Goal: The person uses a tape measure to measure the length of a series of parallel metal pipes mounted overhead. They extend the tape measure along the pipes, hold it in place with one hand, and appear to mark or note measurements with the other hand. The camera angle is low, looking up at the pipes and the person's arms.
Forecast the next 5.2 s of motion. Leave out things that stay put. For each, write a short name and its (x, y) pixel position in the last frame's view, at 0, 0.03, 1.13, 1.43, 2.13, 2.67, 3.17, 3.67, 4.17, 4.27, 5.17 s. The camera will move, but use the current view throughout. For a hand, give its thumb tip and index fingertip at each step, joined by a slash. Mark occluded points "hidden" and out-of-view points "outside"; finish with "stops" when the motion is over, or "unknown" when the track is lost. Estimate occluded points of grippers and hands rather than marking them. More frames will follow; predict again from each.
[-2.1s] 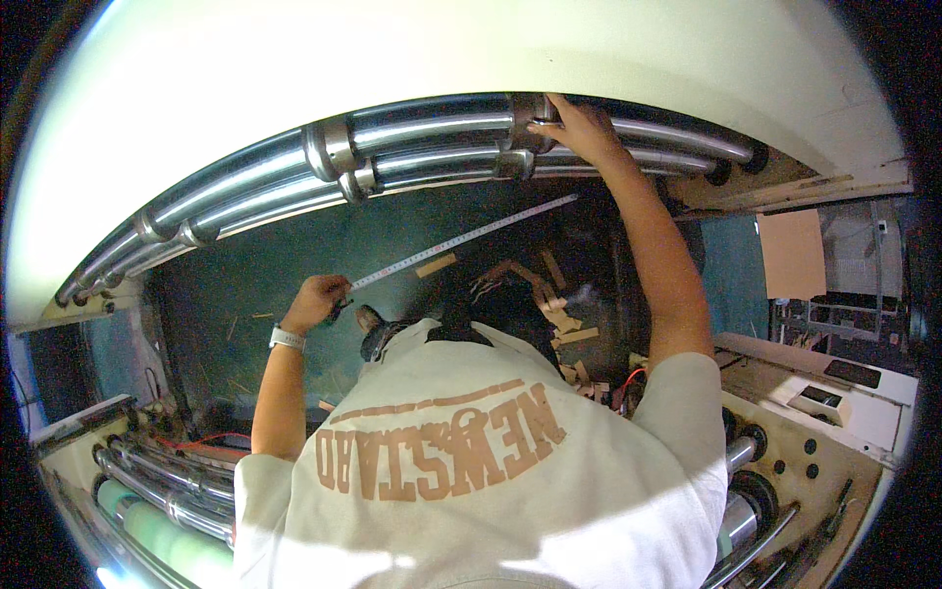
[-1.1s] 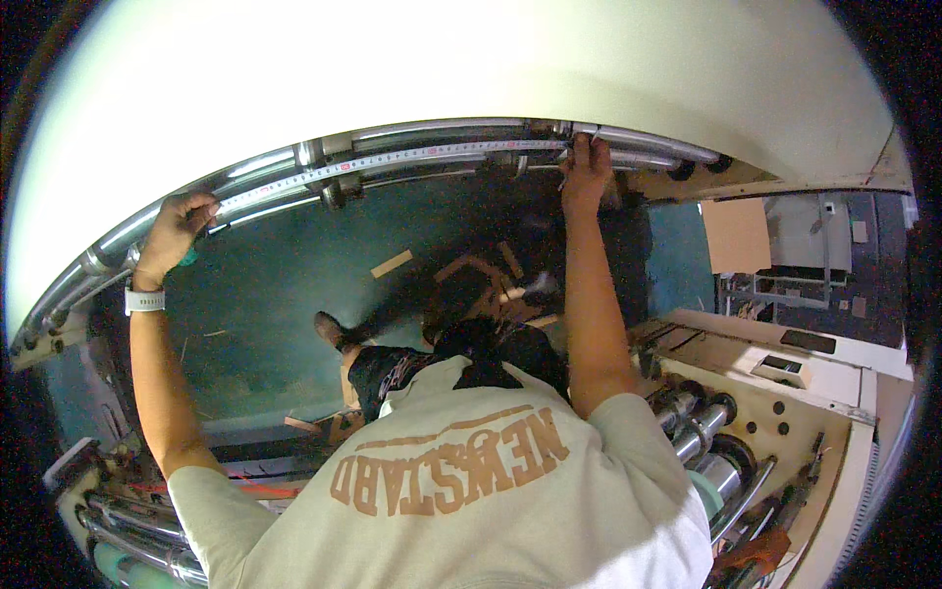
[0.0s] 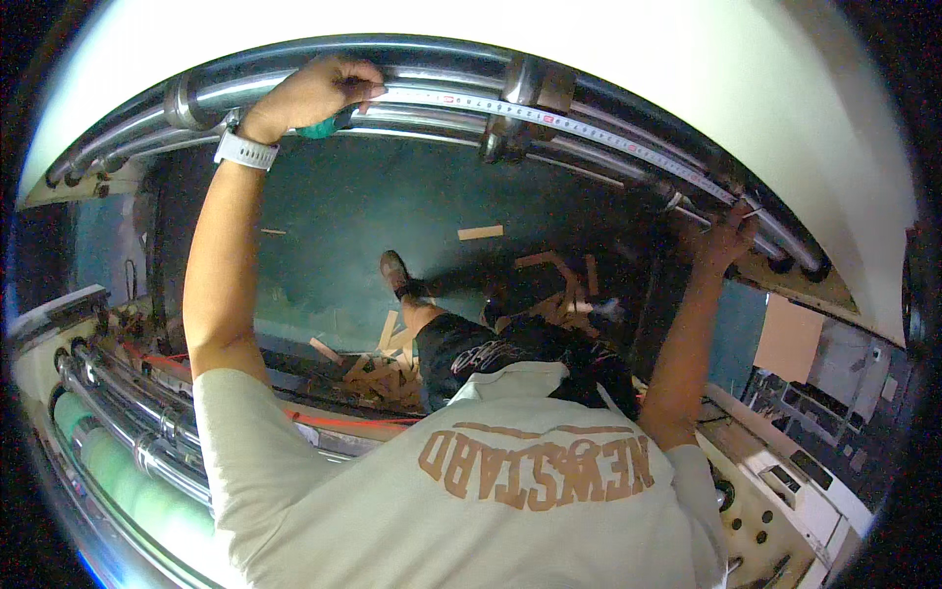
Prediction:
green tape measure: (324, 124) (328, 122) (317, 114) (310, 117) (308, 120) (310, 117) (314, 117) (309, 116) (309, 104) (309, 102) (319, 87)
small metal hex key: (751, 214) (753, 214) (752, 215) (743, 212) (722, 207) (720, 206) (745, 215) (748, 216) (752, 218) stops
left hand: (383, 88)/(376, 94) (384, 88)/(376, 95) (384, 83)/(378, 83) (372, 88)/(364, 81) (373, 85)/(357, 94) (375, 85)/(366, 88) (374, 86)/(364, 86) (374, 83)/(370, 80) stops
right hand: (734, 207)/(741, 197) (737, 207)/(742, 197) (744, 203)/(743, 201) (717, 217)/(714, 212) (722, 208)/(699, 198) (719, 208)/(696, 200) (732, 204)/(735, 211) (705, 207)/(731, 196) (741, 208)/(744, 204) (739, 208)/(747, 204) (733, 206)/(750, 195)

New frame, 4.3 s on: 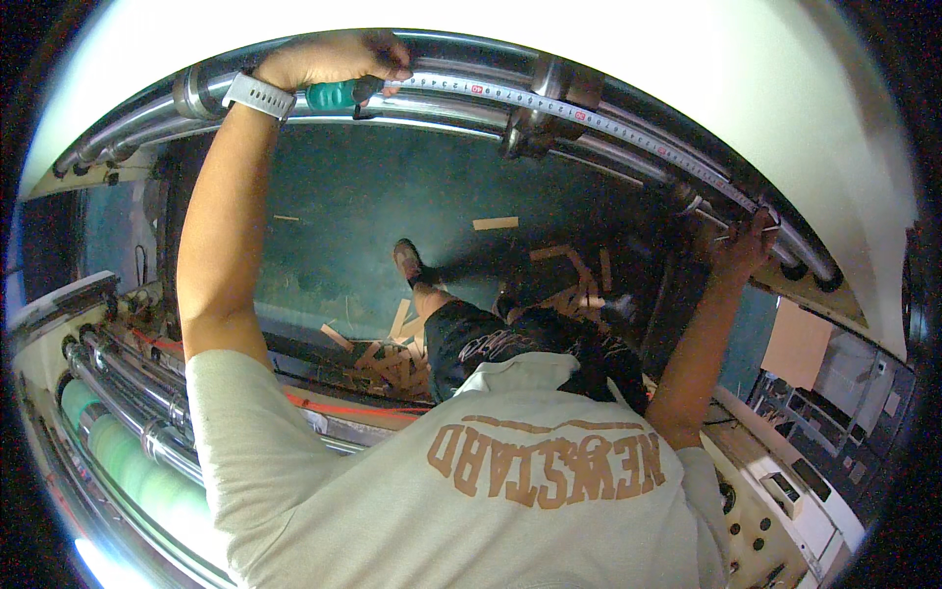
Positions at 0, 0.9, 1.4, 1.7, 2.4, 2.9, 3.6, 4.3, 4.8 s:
green tape measure: (337, 94) (348, 79) (379, 85) (389, 86) (386, 82) (361, 88) (355, 311) (365, 324) (363, 336)
small metal hex key: (770, 228) (772, 226) (769, 232) (771, 236) (774, 234) (772, 228) (741, 203) (709, 226) (735, 216)
steel shaft collar: (746, 183) (746, 183) (746, 183) (746, 183) (746, 183) (746, 183) (743, 205) stops
left hand: (411, 73)/(400, 80) (410, 72)/(406, 79) (451, 85)/(437, 87) (466, 83)/(449, 92) (458, 79)/(451, 80) (427, 89)/(417, 87) (374, 295)/(371, 297) (386, 308)/(382, 304) (382, 316)/(376, 315)
right hand: (757, 217)/(764, 213) (750, 213)/(767, 204) (753, 218)/(766, 215) (767, 219)/(764, 216) (769, 219)/(764, 216) (751, 217)/(758, 210) (744, 216)/(738, 210) (731, 211)/(704, 226) (744, 210)/(720, 207)

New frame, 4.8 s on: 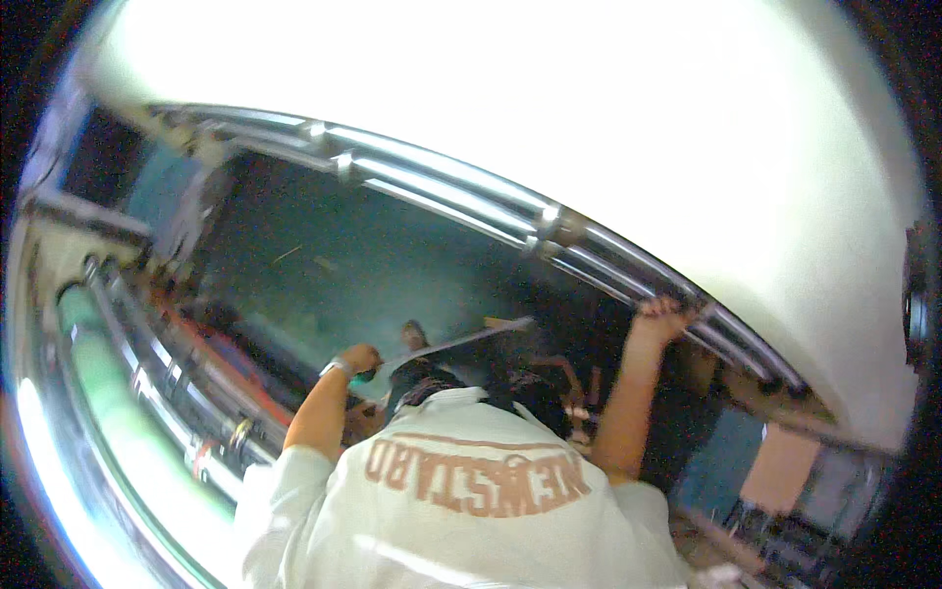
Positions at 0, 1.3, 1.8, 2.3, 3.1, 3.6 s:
green tape measure: (364, 374) (254, 319) (211, 284) (233, 296) (260, 298) (237, 251)
small metal hex key: (692, 314) (254, 188) hidden hidden hidden hidden
left hand: (385, 362)/(380, 360) (264, 298)/(265, 302) (215, 264)/(216, 274) (237, 277)/(238, 286) (261, 286)/(263, 283) (238, 243)/(242, 243)
right hand: (700, 309)/(678, 306) (254, 193)/(254, 198) (235, 130)/(241, 128) (270, 99)/(277, 91) (270, 81)/(276, 73) (258, 90)/(264, 81)

